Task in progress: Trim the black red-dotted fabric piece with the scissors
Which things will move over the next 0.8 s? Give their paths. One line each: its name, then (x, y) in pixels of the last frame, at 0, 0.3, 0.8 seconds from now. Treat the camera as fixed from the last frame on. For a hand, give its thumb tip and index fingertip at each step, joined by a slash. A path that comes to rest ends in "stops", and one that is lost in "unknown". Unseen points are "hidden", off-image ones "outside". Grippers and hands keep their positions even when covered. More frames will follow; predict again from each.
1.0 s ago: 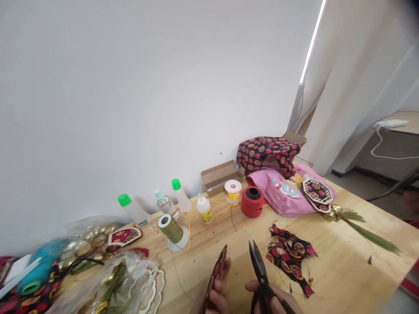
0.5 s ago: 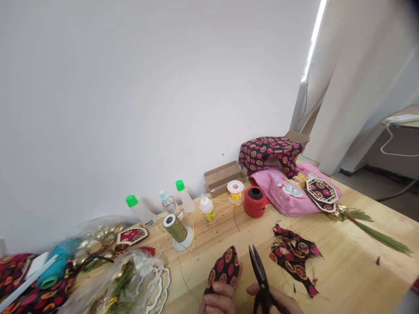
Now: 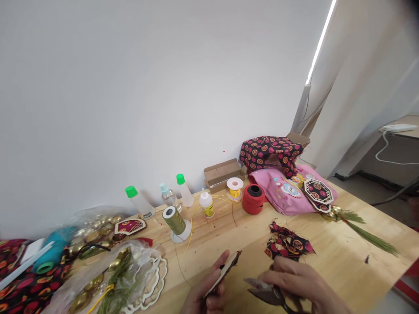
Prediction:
black-handled scissors: (276, 297) (271, 271) (270, 271)
rounded black red-dotted fabric piece: (223, 274) (227, 282) (223, 291)
left hand: (221, 267)/(226, 255) (224, 276)/(229, 268) (225, 279)/(232, 268)
right hand: outside/(261, 287) (277, 263)/(265, 253) (280, 263)/(264, 254)

